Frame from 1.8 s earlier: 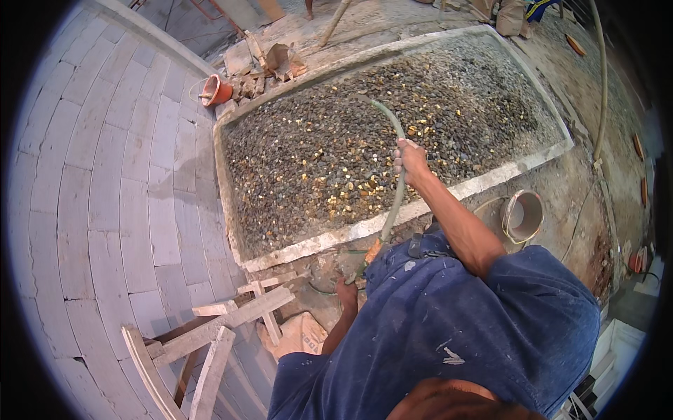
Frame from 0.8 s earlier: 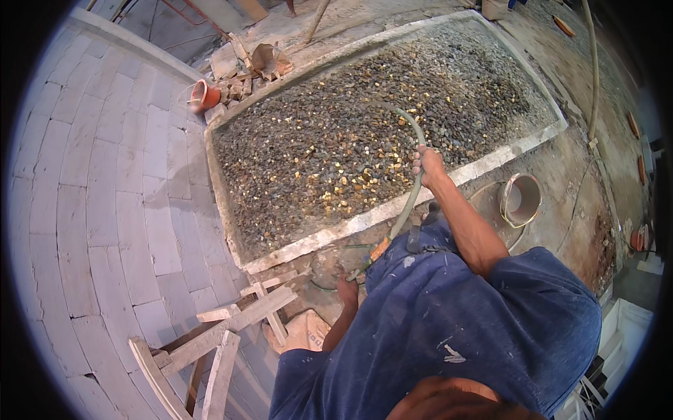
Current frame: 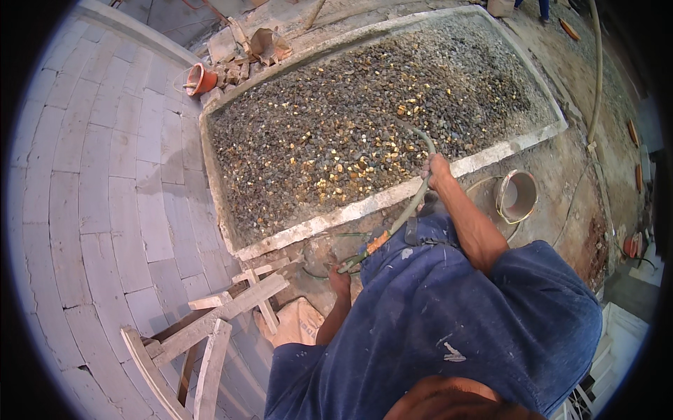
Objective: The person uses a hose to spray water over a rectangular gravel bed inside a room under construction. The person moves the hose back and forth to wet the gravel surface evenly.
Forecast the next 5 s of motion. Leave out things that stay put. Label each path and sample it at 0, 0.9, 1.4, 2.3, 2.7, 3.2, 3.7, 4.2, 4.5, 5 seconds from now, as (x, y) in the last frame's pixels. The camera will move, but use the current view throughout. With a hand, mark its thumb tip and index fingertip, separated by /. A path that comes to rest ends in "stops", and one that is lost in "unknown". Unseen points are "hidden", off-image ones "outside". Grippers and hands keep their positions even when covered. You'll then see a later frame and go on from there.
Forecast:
green hose with orange tape: (377, 243) (381, 250) (381, 254) (370, 269) (368, 277) (365, 288) (363, 290) (367, 271) (391, 249) (419, 237)
left hand: (344, 265)/(343, 268) (341, 267)/(340, 272) (341, 270)/(340, 274) (337, 282)/(335, 286) (339, 290)/(338, 294) (343, 300)/(340, 304) (343, 301)/(339, 305) (338, 285)/(335, 291) (350, 264)/(347, 266) (370, 259)/(367, 257)
right hand: (428, 155)/(427, 155) (440, 184)/(437, 186) (431, 192)/(430, 195) (404, 203)/(402, 202) (382, 196)/(381, 197) (345, 196)/(341, 195) (336, 201)/(327, 199) (390, 195)/(389, 194) (432, 186)/(431, 186) (460, 181)/(460, 181)

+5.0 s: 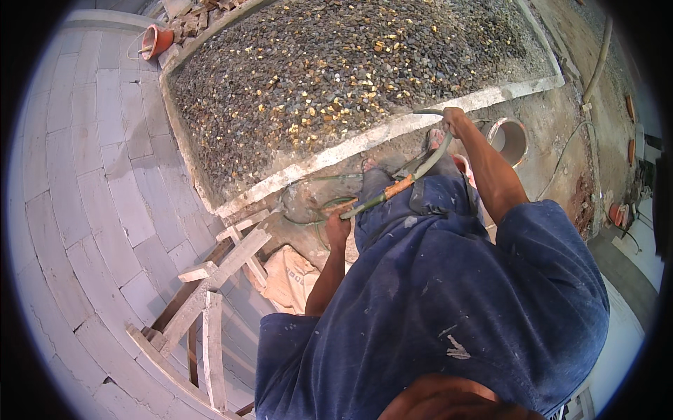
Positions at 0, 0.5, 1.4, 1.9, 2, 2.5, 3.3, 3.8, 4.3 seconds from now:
green hose with orange tape: (399, 187) (398, 190) (430, 161) (455, 151) (458, 150) (462, 146) (494, 131) (517, 123) (519, 123)
left hand: (348, 214)/(345, 211) (356, 218)/(350, 225) (387, 190)/(383, 200) (411, 178)/(402, 186) (414, 179)/(405, 185) (415, 169)/(405, 171) (434, 162)/(424, 158) (451, 153)/(442, 146) (450, 149)/(445, 140)
right hand: (442, 125)/(442, 126) (406, 108)/(404, 110) (460, 115)/(458, 113) (486, 108)/(486, 110) (485, 107)/(486, 110) (487, 100)/(487, 98) (521, 92)/(522, 93) (549, 87)/(549, 88) (548, 86)/(548, 89)

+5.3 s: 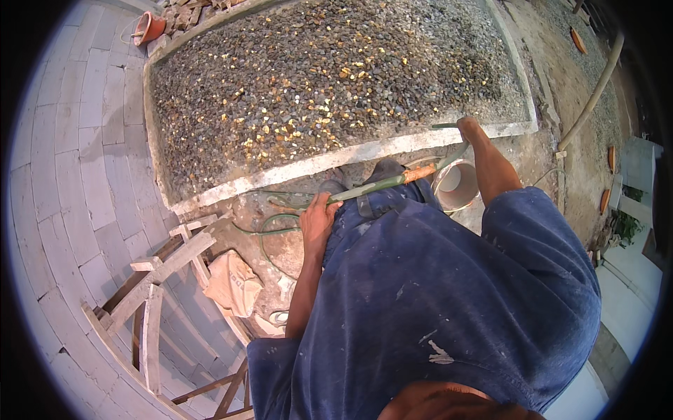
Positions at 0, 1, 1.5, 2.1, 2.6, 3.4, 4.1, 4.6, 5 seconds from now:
green hose with orange tape: (419, 173) (500, 169) (520, 171) (509, 172) (493, 172) (445, 173) (372, 192) (424, 178) (483, 171)
left hand: (338, 201)/(326, 196) (411, 181)/(407, 173) (434, 180)/(426, 174) (420, 180)/(417, 170) (397, 179)/(394, 170) (345, 192)/(342, 181) (292, 231)/(286, 223) (339, 209)/(332, 199) (395, 187)/(389, 173)
right hand: (463, 134)/(463, 135) (551, 138)/(551, 139) (573, 141)/(573, 144) (564, 142)/(565, 146) (546, 137)/(546, 141) (488, 131)/(490, 134) (418, 147)/(413, 142) (468, 126)/(467, 129) (528, 129)/(530, 132)

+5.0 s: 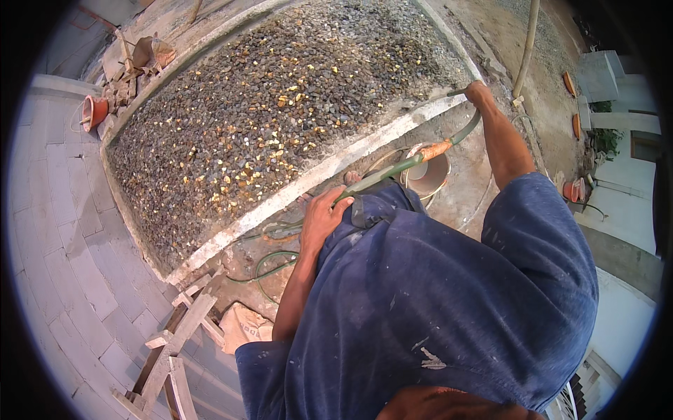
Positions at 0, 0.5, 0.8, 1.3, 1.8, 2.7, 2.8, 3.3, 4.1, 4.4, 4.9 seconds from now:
green hose with orange tape: (435, 149) (475, 136) (489, 129) (500, 127) (499, 131) (492, 137) (493, 137) (488, 136) stops
left hand: (351, 199)/(342, 188) (389, 177)/(378, 164) (405, 166)/(395, 156) (416, 161)/(408, 149) (415, 164)/(409, 154) (412, 172)/(403, 162) (411, 172)/(402, 162) stops
right hand: (468, 90)/(471, 91) (511, 77)/(514, 77) (527, 72)/(531, 73) (542, 71)/(546, 74) (542, 75)/(544, 78) (536, 79)/(538, 83) stops

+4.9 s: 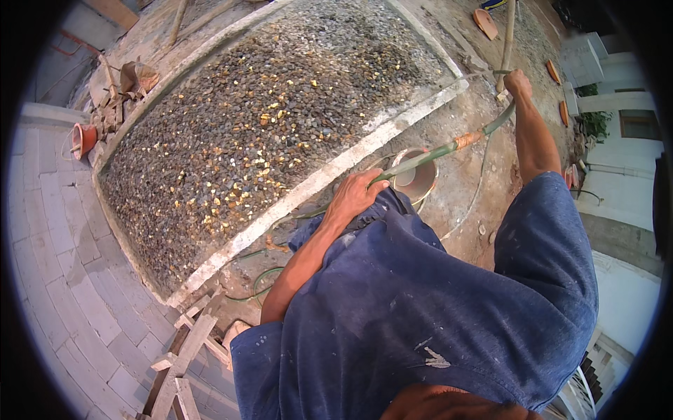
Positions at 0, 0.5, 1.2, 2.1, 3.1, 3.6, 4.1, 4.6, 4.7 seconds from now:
green hose with orange tape: (468, 139) (473, 137) (465, 137) (417, 159) (384, 176) (459, 130) (476, 130) stops
left hand: (387, 184)/(377, 174) (392, 179)/(383, 169) (391, 178)/(381, 169) (343, 210)/(334, 204) (322, 235)/(313, 232) (382, 180)/(373, 173) (397, 173)/(391, 166) stops
right hand: (510, 74)/(513, 75) (517, 73)/(519, 76) (506, 74)/(509, 76) (438, 99)/(440, 98) (401, 110)/(402, 108) (489, 69)/(492, 68) (512, 66)/(515, 68) (517, 64)/(520, 66) (517, 64)/(520, 67)

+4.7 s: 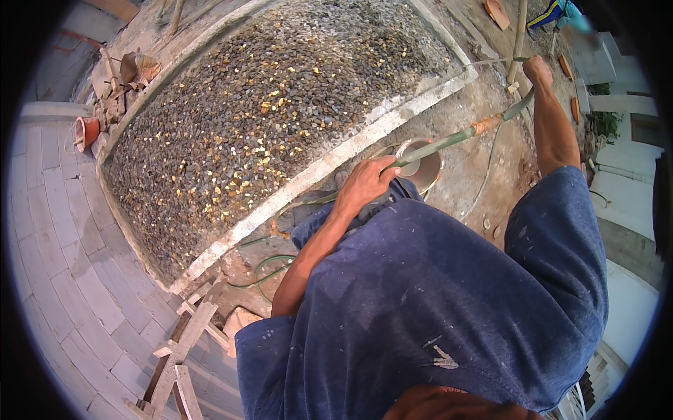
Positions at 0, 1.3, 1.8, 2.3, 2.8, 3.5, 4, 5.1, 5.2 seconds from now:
green hose with orange tape: (487, 124) (411, 150) (348, 193) (328, 214) (400, 151) (472, 129) (479, 129) (425, 99) (419, 98)
left hand: (397, 169)/(393, 161) (333, 206)/(321, 203) (284, 259)/(272, 255) (271, 281)/(261, 280) (302, 211)/(295, 202) (371, 181)/(371, 166) (381, 178)/(380, 163) (344, 170)/(337, 158) (341, 171)/(335, 158)
right hand: (529, 58)/(533, 61) (435, 86)/(436, 84) (357, 126)/(361, 126) (334, 143)/(336, 140) (416, 81)/(419, 75) (518, 58)/(520, 60) (530, 59)/(532, 63) (490, 23)/(488, 24) (484, 19)/(483, 20)

